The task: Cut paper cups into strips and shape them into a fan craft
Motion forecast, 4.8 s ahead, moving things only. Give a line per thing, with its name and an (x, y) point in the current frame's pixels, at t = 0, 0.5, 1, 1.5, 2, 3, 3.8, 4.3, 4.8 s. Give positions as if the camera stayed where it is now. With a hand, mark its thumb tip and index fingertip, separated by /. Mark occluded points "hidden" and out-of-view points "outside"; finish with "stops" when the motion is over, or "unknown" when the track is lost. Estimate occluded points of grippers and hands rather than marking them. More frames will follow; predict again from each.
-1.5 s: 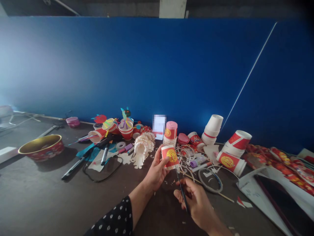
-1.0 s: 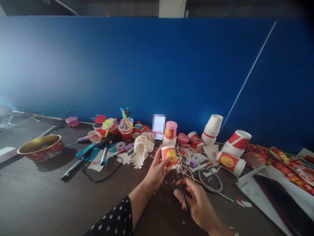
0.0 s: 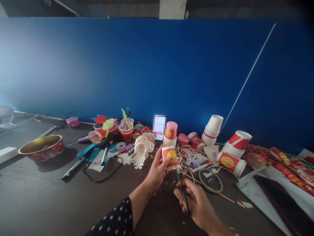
red and white paper cup with yellow emblem: (170, 157) (170, 157) (170, 157) (171, 157) (173, 160) (175, 161) (175, 160) (177, 163) (177, 163)
left hand: (171, 156)/(163, 145) (171, 156)/(163, 145) (171, 156)/(162, 145) (170, 156)/(162, 144) (173, 159)/(165, 146) (174, 160)/(167, 147) (175, 161)/(166, 147) (177, 163)/(170, 149) (176, 163)/(170, 149)
right hand: (174, 191)/(176, 190) (174, 191)/(176, 191) (174, 190)/(176, 191) (173, 191)/(176, 190) (174, 188)/(177, 189) (176, 185)/(177, 189) stops

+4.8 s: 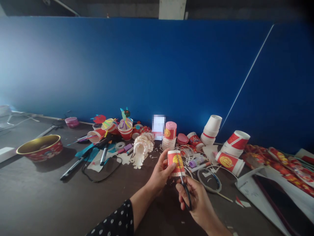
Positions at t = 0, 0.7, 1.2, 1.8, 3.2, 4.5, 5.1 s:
red and white paper cup with yellow emblem: (176, 163) (176, 163) (174, 161) (170, 158) (172, 158) stops
left hand: (175, 162)/(169, 149) (175, 162)/(168, 148) (173, 159)/(166, 147) (168, 156)/(162, 145) (171, 158)/(163, 145) stops
right hand: (175, 184)/(176, 187) (174, 184)/(176, 187) (174, 186)/(176, 187) (172, 193)/(174, 190) (172, 191)/(173, 188) stops

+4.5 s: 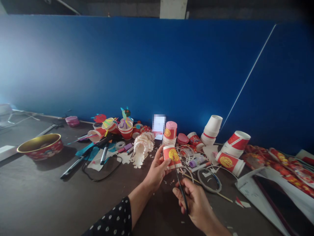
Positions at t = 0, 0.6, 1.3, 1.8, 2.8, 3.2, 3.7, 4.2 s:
red and white paper cup with yellow emblem: (172, 157) (173, 158) (175, 160) (175, 160) (176, 160) (177, 162) stops
left hand: (171, 158)/(164, 145) (172, 159)/(164, 145) (175, 161)/(166, 147) (174, 162)/(166, 146) (176, 161)/(168, 148) (177, 164)/(171, 149) stops
right hand: (172, 191)/(175, 192) (172, 189)/(175, 189) (174, 186)/(176, 187) stops

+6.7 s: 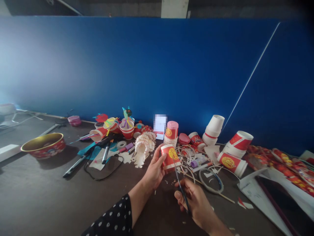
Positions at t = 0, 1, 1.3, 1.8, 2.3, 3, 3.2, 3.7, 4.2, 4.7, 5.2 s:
red and white paper cup with yellow emblem: (171, 158) (172, 159) (172, 159) (172, 159) (172, 159) (172, 159) (172, 159) (172, 159) (175, 161) stops
left hand: (167, 154)/(162, 144) (169, 155)/(165, 145) (169, 155)/(165, 146) (169, 154)/(165, 146) (170, 155)/(165, 145) (170, 155)/(165, 145) (170, 154)/(166, 145) (170, 155)/(166, 146) (172, 157)/(168, 147) stops
right hand: (174, 193)/(176, 189) (174, 192)/(175, 187) (173, 193)/(175, 187) (173, 191)/(175, 188) (174, 191)/(176, 190) (172, 192)/(176, 192) (172, 192)/(176, 192) (173, 190)/(176, 190) (175, 188)/(177, 189) stops

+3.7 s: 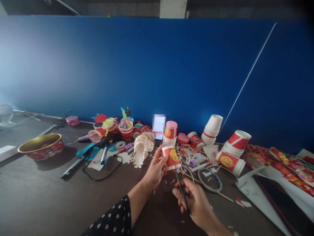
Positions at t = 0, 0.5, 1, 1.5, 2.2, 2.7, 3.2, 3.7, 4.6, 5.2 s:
red and white paper cup with yellow emblem: (171, 159) (174, 160) (175, 162) (175, 162) (175, 161) (176, 163) (176, 163) (176, 163) (177, 163) (174, 161)
left hand: (169, 155)/(165, 146) (171, 157)/(167, 147) (173, 158)/(169, 148) (173, 157)/(168, 147) (173, 157)/(168, 147) (174, 159)/(170, 149) (174, 159)/(170, 149) (174, 159)/(170, 149) (175, 163)/(169, 147) (172, 159)/(165, 146)
right hand: (172, 190)/(175, 190) (174, 188)/(176, 188) (174, 187)/(176, 187) stops

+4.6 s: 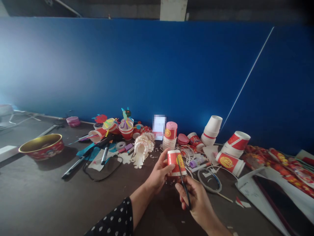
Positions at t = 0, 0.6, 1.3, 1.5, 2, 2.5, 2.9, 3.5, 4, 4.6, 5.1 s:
red and white paper cup with yellow emblem: (177, 163) (174, 161) (172, 159) (172, 159) (173, 159) (173, 159) (173, 159) (172, 159) (173, 159) stops
black-handled scissors: (184, 186) (183, 188) (180, 191) (181, 190) stops
left hand: (175, 164)/(168, 147) (172, 160)/(165, 146) (170, 160)/(163, 145) (171, 161)/(164, 145) (171, 161)/(165, 146) (172, 161)/(165, 146) (171, 161)/(165, 146) (172, 160)/(166, 146) (172, 160)/(166, 146) (172, 160)/(165, 145) (174, 162)/(166, 147)
right hand: (175, 184)/(176, 185) (175, 186)/(176, 187) (171, 195)/(174, 189) (171, 194)/(174, 188) (173, 191)/(174, 187) (174, 192)/(174, 187) (173, 190)/(175, 187) (173, 190)/(176, 190) (173, 190)/(176, 190) (172, 190)/(176, 191) (173, 188)/(176, 189)

